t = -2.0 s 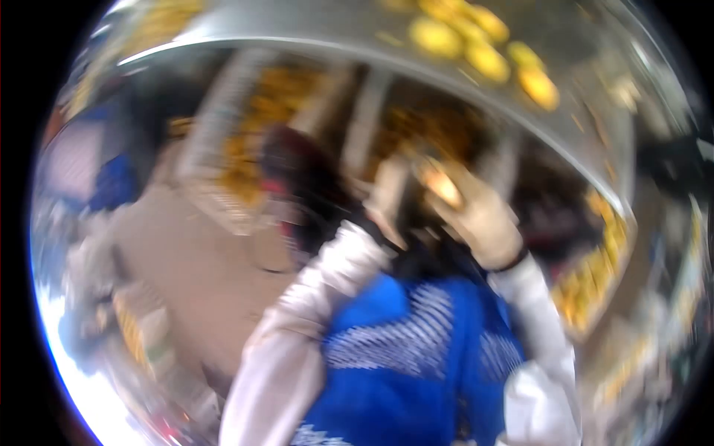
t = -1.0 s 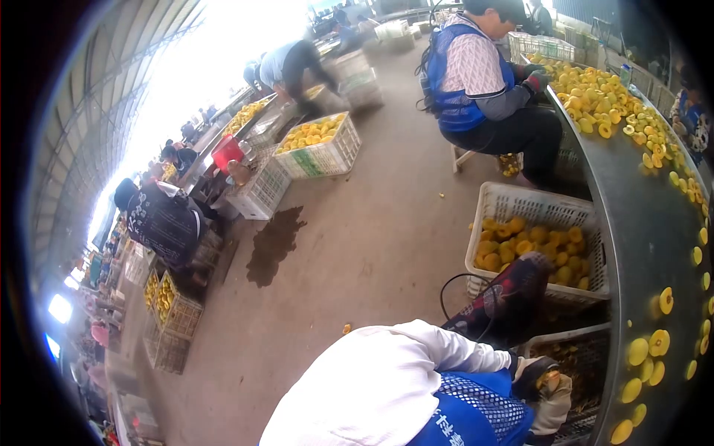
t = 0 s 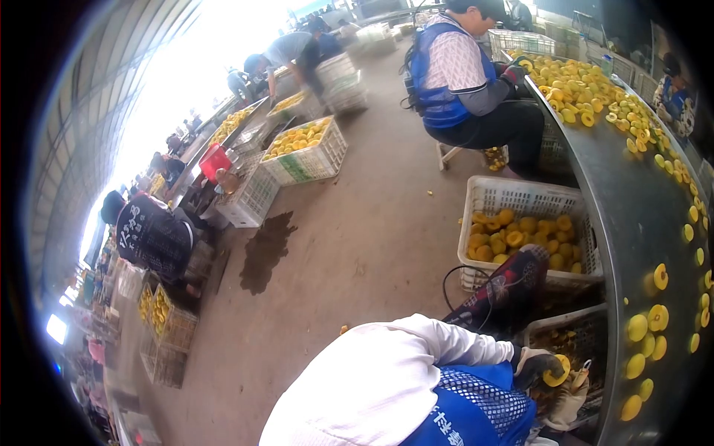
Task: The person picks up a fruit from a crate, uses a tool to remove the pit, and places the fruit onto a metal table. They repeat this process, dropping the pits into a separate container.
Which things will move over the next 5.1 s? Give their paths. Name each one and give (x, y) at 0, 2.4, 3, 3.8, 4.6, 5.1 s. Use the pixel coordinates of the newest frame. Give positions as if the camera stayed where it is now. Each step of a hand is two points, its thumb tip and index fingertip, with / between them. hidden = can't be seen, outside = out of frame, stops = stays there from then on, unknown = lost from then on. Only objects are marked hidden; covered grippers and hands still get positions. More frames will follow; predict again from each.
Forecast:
yellow peach half: (557, 370) (540, 224) hidden hidden hidden hidden
yellow peach half with reddish pit: (637, 328) (637, 328) (641, 333) (592, 335) (576, 347) (581, 347)
pitting tool with light wooden handle: (580, 378) (576, 387) (579, 386) (590, 366) (574, 363) (580, 364)
left hand: (546, 372)/(551, 380) (551, 202)/(557, 194) (639, 338)/(649, 327) (587, 345)/(612, 326) (572, 357)/(594, 342) (579, 357)/(596, 341)
right hand: (567, 374)/(575, 367) (567, 384)/(578, 379) (571, 389)/(575, 390) (582, 369)/(588, 368) (562, 366)/(569, 368) (570, 366)/(573, 370)

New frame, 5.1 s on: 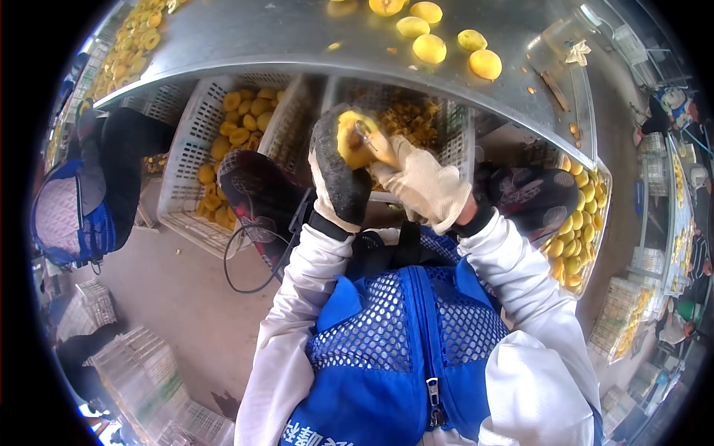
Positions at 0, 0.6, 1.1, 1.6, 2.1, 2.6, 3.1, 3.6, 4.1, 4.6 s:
yellow peach half with reddish pit: (356, 138) (362, 148) (368, 152) (368, 153) (364, 152) (362, 152) (372, 159) (371, 158) (372, 153) (385, 160)
pitting tool with light wooden handle: (378, 146) (385, 157) (388, 165) (387, 168) (383, 167) (382, 169) (397, 173) (394, 172) (394, 169) (416, 173)
left hand: (370, 141)/(355, 114) (375, 147)/(361, 122) (378, 153)/(368, 125) (376, 155)/(370, 125) (368, 147)/(358, 124) (370, 148)/(366, 128) (373, 151)/(378, 129) (372, 152)/(376, 131) (385, 161)/(375, 124) (414, 178)/(387, 123)
right hand: (374, 167)/(385, 154) (379, 180)/(382, 161) (384, 188)/(388, 168) (384, 188)/(394, 174) (377, 186)/(385, 176) (382, 189)/(386, 186) (389, 194)/(395, 203) (391, 195)/(395, 202) (390, 187)/(392, 174) (410, 202)/(399, 187)

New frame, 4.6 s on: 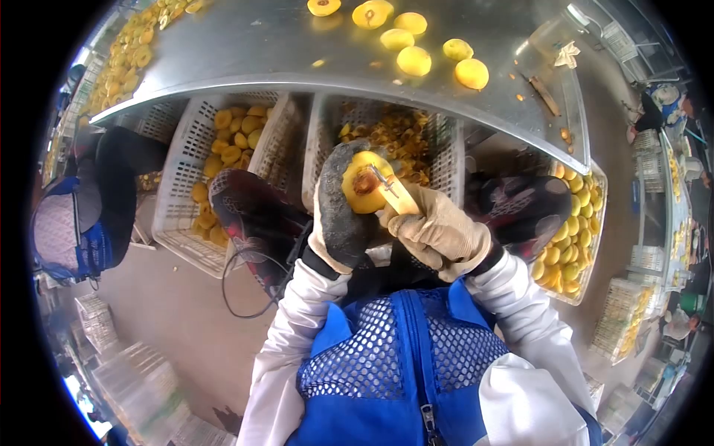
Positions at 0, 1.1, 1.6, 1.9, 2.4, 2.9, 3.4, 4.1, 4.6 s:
yellow peach half with reddish pit: (367, 182) (363, 186) (354, 192) (349, 196) (342, 202) (357, 240) (350, 242) (364, 256) (351, 222)
pitting tool with light wooden handle: (397, 196) (419, 180) (398, 203) (389, 206) (401, 195) (396, 191) (399, 199) (402, 206) (419, 178)
left hand: (396, 200)/(366, 144) (374, 196)/(374, 148) (371, 209)/(377, 166) (368, 211)/(368, 174) (351, 206)/(333, 162) (371, 245)/(369, 182) (371, 254)/(372, 186) (380, 266)/(383, 196) (372, 246)/(354, 178)
right hand: (391, 226)/(381, 210) (438, 154)/(411, 200) (407, 183)/(393, 224) (390, 198)/(388, 231) (388, 198)/(395, 214) (377, 199)/(388, 201) (381, 219)/(381, 193) (377, 217)/(374, 198) (397, 194)/(396, 187)

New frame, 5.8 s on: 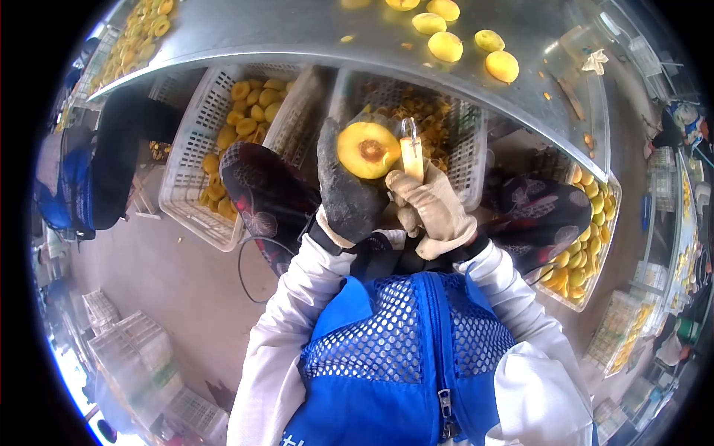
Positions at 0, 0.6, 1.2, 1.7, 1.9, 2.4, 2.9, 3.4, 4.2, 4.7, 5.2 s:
yellow peach half with reddish pit: (368, 149) (374, 150) (379, 153) (378, 156) (377, 152) (373, 148) (376, 153) (372, 156) (381, 146) (362, 126) (361, 135)
pitting tool with light wooden handle: (412, 156) (424, 154) (406, 170) (396, 175) (397, 170) (391, 165) (392, 170) (392, 172) (415, 106) (404, 130) (389, 150)
left hand: (397, 159)/(377, 123) (401, 165)/(384, 124) (390, 166)/(385, 125) (398, 172)/(386, 128) (388, 154)/(380, 122) (382, 151)/(375, 120) (389, 157)/(377, 123) (387, 166)/(382, 129) (394, 163)/(365, 116) (387, 143)/(362, 108) (382, 145)/(376, 117)
right hand: (392, 173)/(395, 170) (421, 166)/(413, 156) (399, 186)/(401, 179) (394, 192)/(394, 180) (394, 189)/(392, 176) (387, 186)/(382, 180) (387, 194)/(386, 182) (388, 191)/(395, 174) (403, 124)/(406, 110) (396, 138)/(399, 134) (383, 161)/(399, 145)

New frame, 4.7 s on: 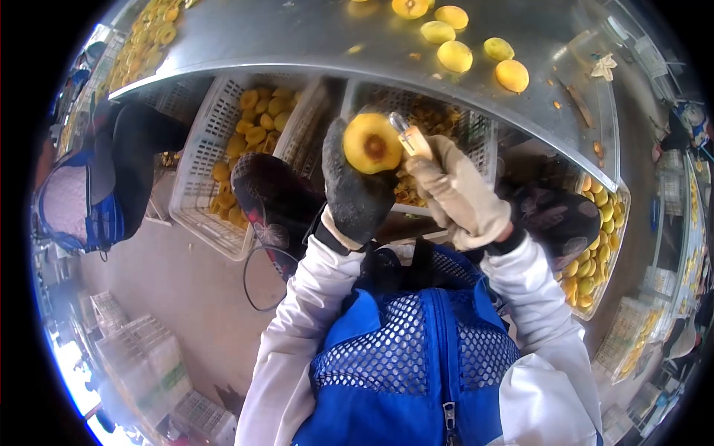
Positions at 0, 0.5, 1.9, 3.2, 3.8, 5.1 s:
yellow peach half with reddish pit: (373, 143) (372, 151) (409, 167) (400, 157) (383, 164) (394, 179)
pitting tool with light wooden handle: (415, 144) (400, 163) (580, 139) stops
pitting knife with dark handle: (579, 106) (579, 106) (579, 100) (428, 155) (420, 176) (414, 197)
left hand: (398, 159)/(372, 124) (393, 161)/(387, 133) (430, 188)/(425, 145) (409, 176)/(399, 139) (398, 168)/(391, 140) (402, 192)/(404, 152)
right hand: (407, 156)/(410, 150) (394, 178)/(410, 160) (592, 109)/(595, 99) (418, 174)/(417, 175) (421, 195)/(425, 184) (410, 217)/(420, 207)

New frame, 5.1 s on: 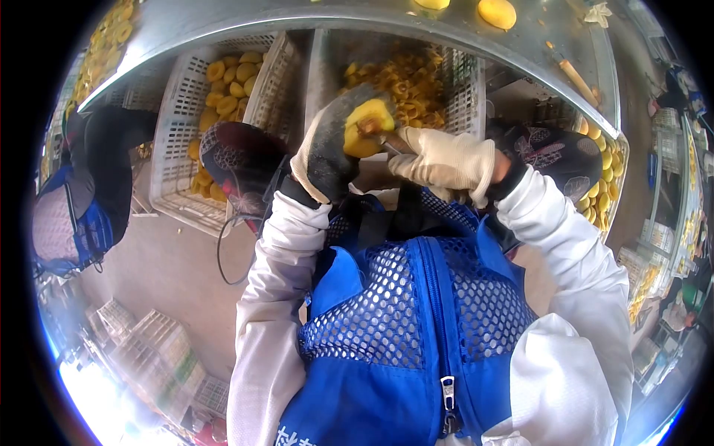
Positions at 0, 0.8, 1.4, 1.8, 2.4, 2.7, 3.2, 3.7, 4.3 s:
yellow peach half with reddish pit: (368, 127) (382, 127) (384, 94) hidden hidden hidden hidden hidden hidden
yellow peach half: (432, 2) (432, 2) (432, 2) (432, 2) outside (393, 27) (355, 91) (351, 95) (365, 111)
pitting knife with dark handle: (393, 144) (396, 148) (415, 129) (445, 108) (481, 106) (473, 96) (392, 100) (382, 112) (388, 127)
left hand: (378, 140)/(377, 96) (390, 113)/(399, 93) (364, 76)/(376, 56) (207, 81)/(204, 67) outside (396, 6)/outside (378, 91)/(364, 57) (361, 92)/(363, 72) (366, 112)/(375, 87)
right hand: (389, 167)/(400, 155) (422, 181)/(404, 184) (444, 128)/(411, 146) (455, 134)/(435, 140) (481, 124)/(460, 131) (471, 109)/(461, 123) (392, 120)/(403, 107) (383, 131)/(392, 116) (396, 147)/(398, 129)

